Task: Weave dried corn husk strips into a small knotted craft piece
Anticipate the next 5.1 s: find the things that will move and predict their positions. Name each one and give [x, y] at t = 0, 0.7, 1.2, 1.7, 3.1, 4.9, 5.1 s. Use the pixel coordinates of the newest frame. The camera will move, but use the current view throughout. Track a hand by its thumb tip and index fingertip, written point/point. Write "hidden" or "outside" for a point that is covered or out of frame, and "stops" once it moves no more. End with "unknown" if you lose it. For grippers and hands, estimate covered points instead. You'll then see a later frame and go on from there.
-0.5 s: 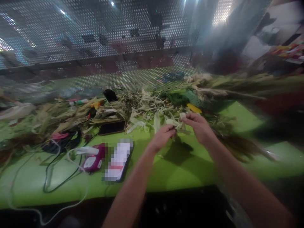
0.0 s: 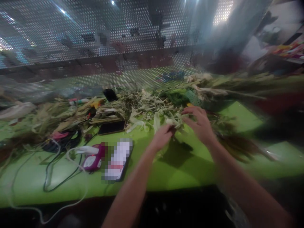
pale woven corn husk piece: [173, 124] [170, 122] [169, 122] [170, 121] [166, 122] [169, 122] [171, 123]
left hand: [175, 130]/[176, 132] [174, 127]/[176, 125] [174, 128]/[176, 130] [174, 128]/[177, 125] [169, 119]/[169, 127] [176, 123]/[175, 128] [177, 125]/[176, 130]
right hand: [183, 118]/[183, 114] [180, 120]/[180, 122] [179, 123]/[180, 127] [185, 115]/[186, 114] [176, 130]/[178, 131] [176, 124]/[176, 124] [176, 125]/[177, 123]

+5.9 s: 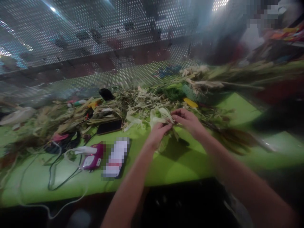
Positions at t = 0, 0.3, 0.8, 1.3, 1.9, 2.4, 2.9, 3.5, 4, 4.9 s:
left hand: [174, 124]/[173, 125] [165, 117]/[165, 122] [162, 116]/[164, 121] [166, 119]/[166, 123] [177, 127]/[177, 126] [175, 130]/[174, 133] [178, 126]/[176, 128] [166, 118]/[166, 120] [168, 119]/[167, 118] [168, 119]/[168, 124]
right hand: [172, 118]/[173, 118] [171, 120]/[174, 123] [171, 119]/[173, 119] [170, 124]/[172, 126] [172, 120]/[174, 120] [170, 122]/[171, 122] [172, 119]/[172, 116] [172, 119]/[175, 121] [169, 120]/[169, 124] [170, 119]/[172, 121]

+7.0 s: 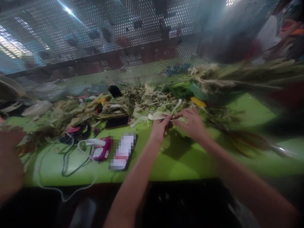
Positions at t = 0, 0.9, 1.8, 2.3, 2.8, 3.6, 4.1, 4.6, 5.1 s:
pale woven corn husk piece: [169, 117] [171, 120] [169, 119] [174, 114] [172, 112] [172, 115] [173, 115] [176, 118] [174, 120]
right hand: [175, 119]/[177, 118] [177, 123]/[175, 122] [179, 122]/[171, 120] [180, 116]/[182, 118] [175, 121]/[178, 120] [177, 119]/[179, 118] [177, 118]/[178, 113] [182, 116]/[185, 114] [176, 122]/[178, 120]

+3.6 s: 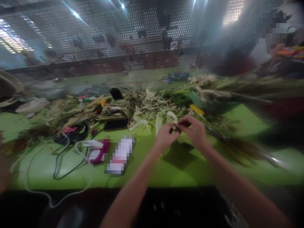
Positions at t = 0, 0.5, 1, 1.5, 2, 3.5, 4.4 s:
pale woven corn husk piece: [172, 120] [173, 121] [176, 123] [174, 126] [172, 125] [172, 129] [171, 128]
left hand: [179, 131]/[176, 133] [180, 130]/[180, 134] [180, 130]/[180, 133] [179, 131]/[178, 133] [175, 131]/[177, 132] [177, 138]/[177, 137] [179, 137]/[178, 137]
right hand: [177, 125]/[178, 123] [177, 124]/[178, 119] [182, 122]/[185, 121] [176, 127]/[178, 125] [176, 128]/[175, 125] [178, 131]/[172, 131] [177, 130]/[173, 130]

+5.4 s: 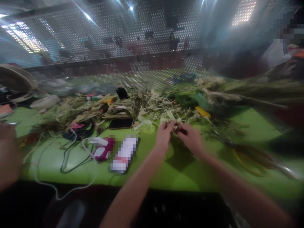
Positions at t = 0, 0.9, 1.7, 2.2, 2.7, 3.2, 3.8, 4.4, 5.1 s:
pale woven corn husk piece: [173, 122] [176, 123] [177, 126] [182, 127] [175, 124] [180, 124] [175, 123] [175, 122] [173, 124]
left hand: [175, 121]/[174, 123] [180, 125]/[177, 127] [185, 138]/[185, 140] [191, 136]/[192, 142] [175, 120]/[174, 126] [186, 127]/[182, 131] [178, 122]/[174, 129] [177, 123]/[175, 128] [174, 123]/[171, 127]
right hand: [179, 133]/[177, 135] [184, 124]/[183, 126] [180, 129]/[181, 129] [185, 123]/[186, 120] [183, 125]/[185, 128] [185, 124]/[188, 127] [183, 126]/[185, 130] [179, 128]/[182, 131] [181, 128]/[183, 128]

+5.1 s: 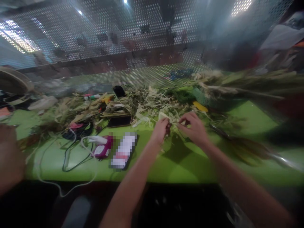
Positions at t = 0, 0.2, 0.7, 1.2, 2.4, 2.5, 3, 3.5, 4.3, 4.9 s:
pale woven corn husk piece: [170, 120] [171, 119] [173, 120] [176, 124] [171, 117] [171, 118] [173, 118] [173, 118] [176, 119] [171, 118]
left hand: [171, 118]/[169, 123] [172, 119]/[172, 123] [180, 123]/[175, 127] [185, 130]/[182, 130] [175, 119]/[173, 122] [176, 119]/[174, 121] [178, 122]/[176, 120] [179, 123]/[175, 122] unknown
right hand: [178, 124]/[180, 124] [179, 123]/[178, 120] [180, 121]/[179, 121] [182, 120]/[187, 124] [182, 119]/[184, 116] [179, 122]/[180, 123] [180, 121]/[181, 122] [180, 122]/[182, 123] [183, 119]/[186, 120] [178, 125]/[180, 126]

